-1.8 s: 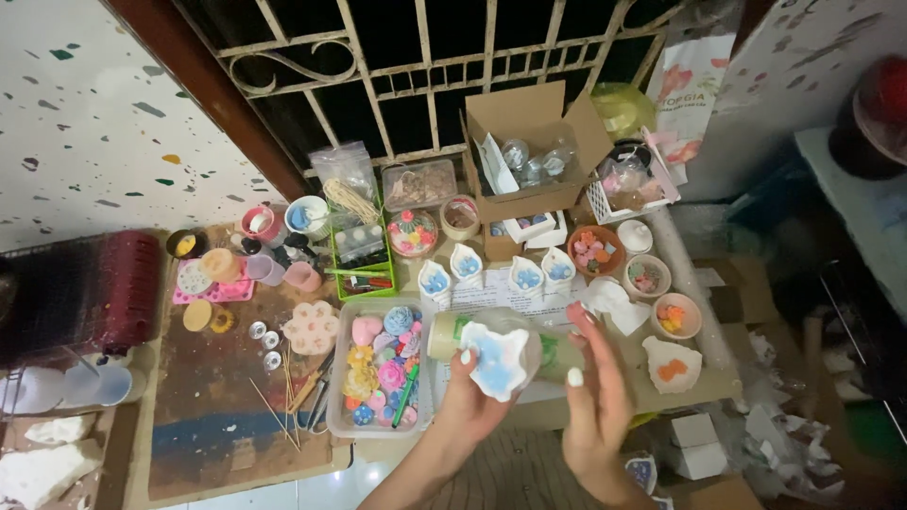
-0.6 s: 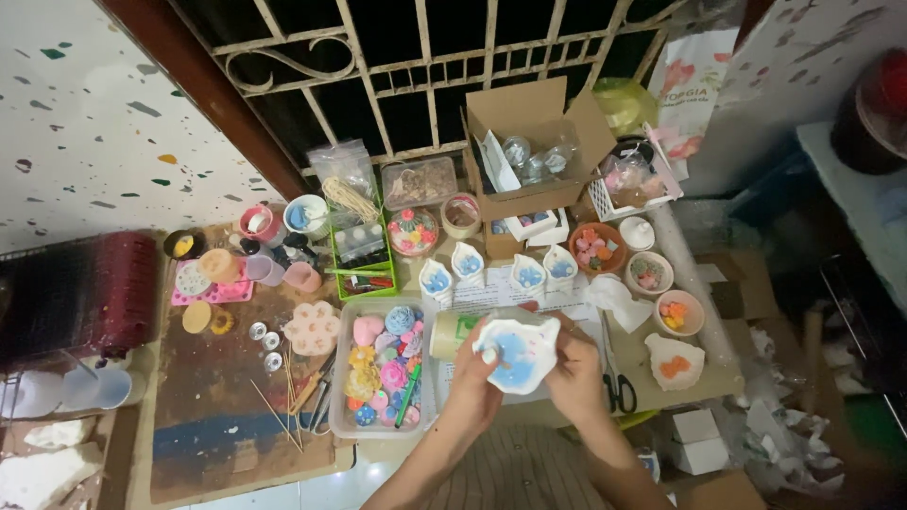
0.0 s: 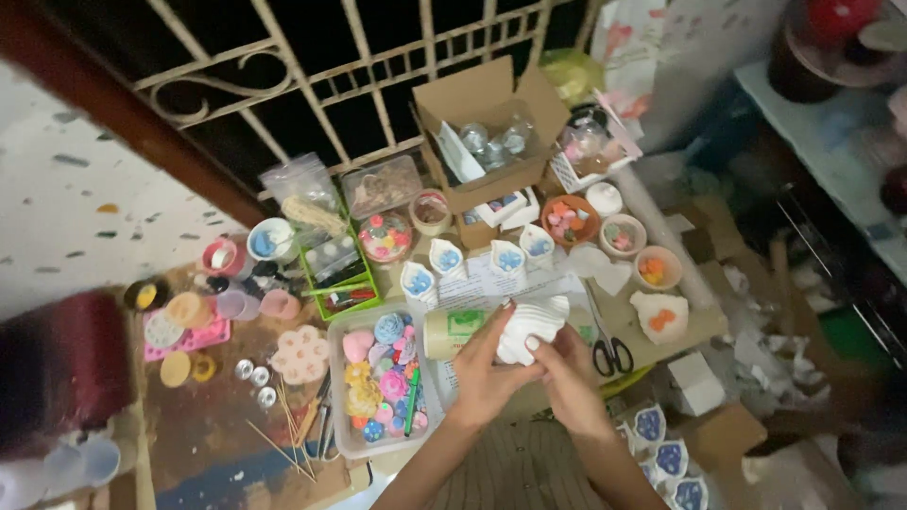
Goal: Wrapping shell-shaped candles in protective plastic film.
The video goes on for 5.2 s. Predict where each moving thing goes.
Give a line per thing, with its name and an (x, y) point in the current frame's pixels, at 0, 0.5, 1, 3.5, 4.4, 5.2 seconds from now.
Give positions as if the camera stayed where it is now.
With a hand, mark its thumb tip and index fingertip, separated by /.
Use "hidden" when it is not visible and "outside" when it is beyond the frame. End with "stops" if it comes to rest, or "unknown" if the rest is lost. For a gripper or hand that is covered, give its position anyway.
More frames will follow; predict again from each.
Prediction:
white shell candle with blue wax: (530, 329) (662, 432) outside hidden hidden hidden
roll of plastic film: (468, 329) (468, 329) (468, 329) (468, 329) (479, 338) (538, 286)
left hand: (545, 362)/(509, 306) (648, 484)/(670, 441) outside (500, 492)/(498, 481) (468, 351)/(464, 321) (508, 326)/(511, 304)
right hand: (540, 343)/(536, 315) (649, 424)/(644, 379) outside (548, 482)/(549, 469) (556, 324)/(551, 320) (586, 318)/(584, 318)

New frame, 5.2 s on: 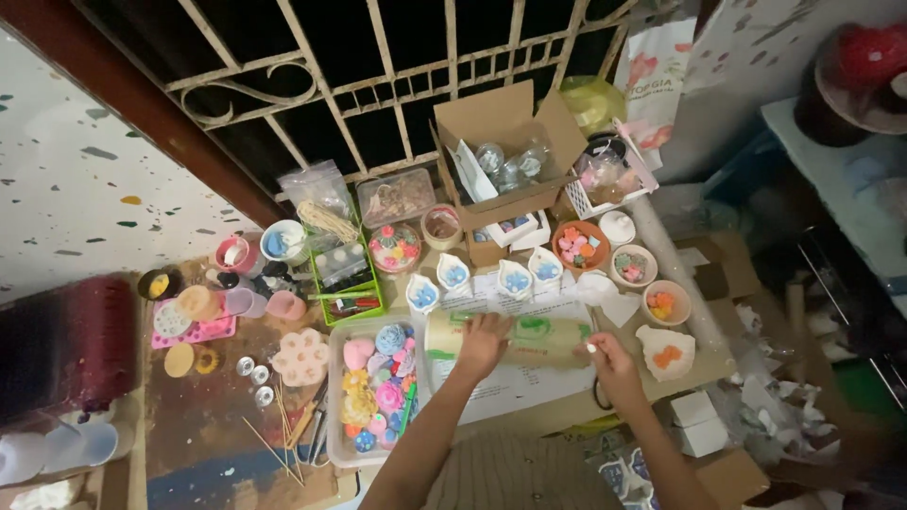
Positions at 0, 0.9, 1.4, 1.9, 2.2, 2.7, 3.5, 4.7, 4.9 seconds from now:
roll of plastic film: (516, 340) (517, 346) (523, 359) (520, 361) (522, 361) (526, 366) (525, 380) stops
left hand: (505, 346)/(511, 323) (481, 348)/(485, 340) (485, 368)/(490, 359) (491, 370)/(487, 365) (481, 372)/(480, 356) (475, 376)/(474, 369) (457, 384)/(457, 376) (452, 403)/(448, 402) (442, 410)/(442, 405)
right hand: (591, 346)/(589, 345) (624, 370)/(620, 369) (632, 370)/(626, 368) (635, 368)/(633, 364) (640, 367)/(635, 362) (635, 369)/(628, 364) (628, 337)/(621, 334) (640, 375)/(633, 374) (633, 356)/(624, 357)

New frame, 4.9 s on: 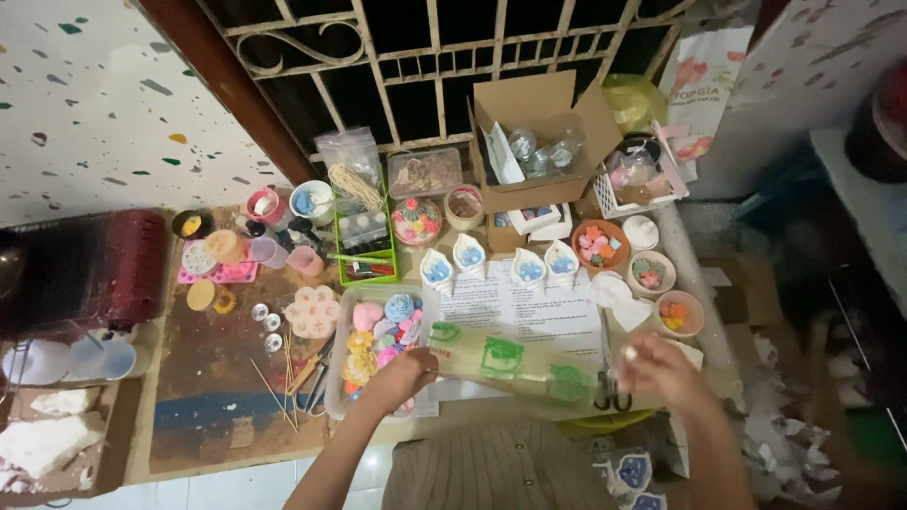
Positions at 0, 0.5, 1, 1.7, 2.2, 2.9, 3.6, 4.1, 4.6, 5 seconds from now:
white shell candle with blue wax: (529, 271) (529, 271) (524, 255) (477, 301) (471, 308) (521, 288) (546, 257) (493, 305) (502, 316) (504, 333)
roll of plastic film: (513, 364) (520, 342) (516, 340) (553, 336) (524, 349) (519, 342) (525, 346) (523, 344) (529, 351) (529, 351)
left hand: (434, 375)/(435, 371) (443, 326)/(442, 323) (445, 321)/(449, 319) (463, 309)/(457, 314) (454, 307)/(453, 317) (444, 315)/(449, 301) (453, 306)/(456, 311) (462, 297)/(466, 303) (471, 277)/(474, 282) (498, 273)/(504, 270)
right hand: (630, 355)/(620, 355) (568, 257)/(571, 260) (518, 277)/(535, 252) (474, 319)/(486, 272) (499, 299)/(487, 297) (548, 289)/(534, 284) (562, 269)/(565, 257) (508, 312)/(506, 290) (515, 327)/(516, 304) (528, 338)/(524, 319)

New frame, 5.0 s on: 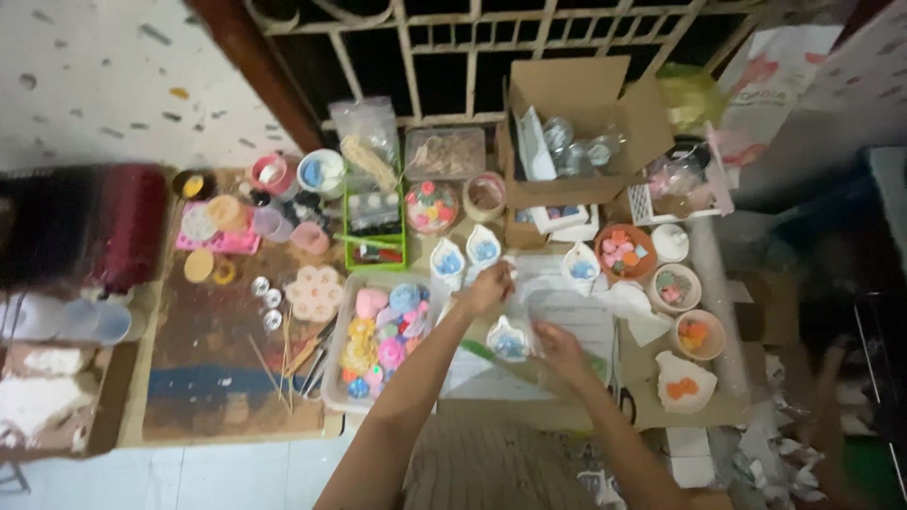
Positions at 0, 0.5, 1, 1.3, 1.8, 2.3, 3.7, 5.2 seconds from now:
white shell candle with blue wax: (509, 341) (520, 339) (520, 339) (525, 328) (514, 333) (517, 339) (523, 353) (524, 360)
left hand: (510, 278)/(516, 275) (518, 321)/(536, 316) (531, 304)/(544, 300) (527, 297)/(532, 306) (520, 310)/(527, 317) (518, 318)/(528, 319) (518, 342)/(532, 329) (520, 352)/(534, 340)
right hand: (533, 349)/(531, 328) (538, 344)/(540, 326) (534, 347)/(533, 326) (536, 337)/(535, 320) (553, 340)/(546, 319) (614, 376)/(611, 368) (548, 328)/(538, 329) (549, 329)/(548, 326)

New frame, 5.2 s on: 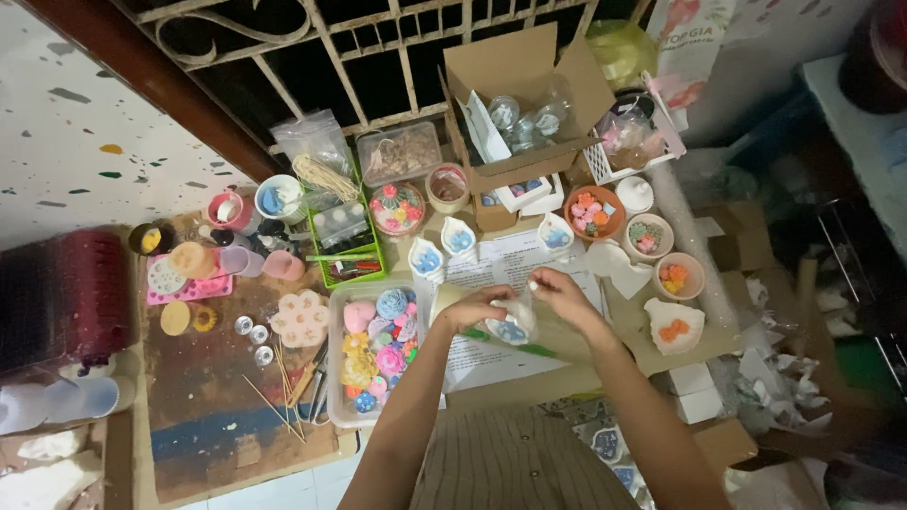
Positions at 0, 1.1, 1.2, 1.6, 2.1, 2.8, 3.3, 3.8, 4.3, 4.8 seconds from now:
white shell candle with blue wax: (510, 324) (498, 307) (495, 303) (495, 305) (496, 294) (495, 286) (490, 280) (488, 270) (479, 230) (511, 241)
black-handled scissors: (611, 349) (611, 349) (611, 349) (597, 349) (627, 368) (603, 349) (578, 348) (534, 337) (617, 346) (615, 362)
left hand: (504, 317)/(516, 304) (495, 288)/(500, 288) (493, 280)/(499, 287) (499, 279)/(506, 289) (490, 267)/(500, 279) (485, 257)/(495, 269) (479, 254)/(494, 262) (472, 244)/(491, 253) (451, 220)/(477, 217) (480, 253)/(502, 241)
right hand: (528, 291)/(527, 288) (590, 321)/(597, 318) (608, 345)/(618, 351) (596, 364)/(608, 357) (630, 380)/(649, 354) (616, 369)/(625, 338) (586, 358)/(591, 328) (537, 349)/(546, 323) (598, 359)/(616, 360) (603, 322)/(604, 313)

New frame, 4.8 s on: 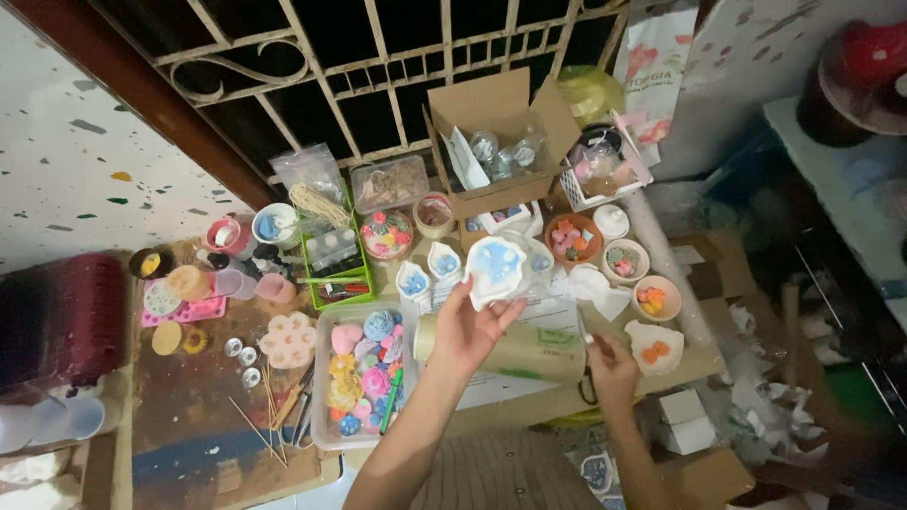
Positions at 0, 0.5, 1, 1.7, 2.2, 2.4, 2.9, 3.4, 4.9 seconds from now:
white shell candle with blue wax: (497, 269) (498, 308) (481, 349) (499, 382) (503, 395) (498, 396) (500, 404) (508, 404) (498, 310)
left hand: (468, 281)/(490, 269) (475, 330)/(490, 287) (451, 350)/(487, 308) (467, 389)/(520, 323) (485, 397)/(497, 323) (476, 397)/(494, 345) (481, 410)/(489, 363) (506, 420)/(508, 368) (467, 290)/(480, 288)
right hand: (592, 349)/(593, 341) (542, 293)/(531, 277) (537, 325)/(526, 316) (520, 346)/(526, 314) (531, 363)/(529, 345) (521, 353)/(537, 353) (529, 367)/(532, 365) (594, 360)/(549, 323) (521, 339)/(515, 310)

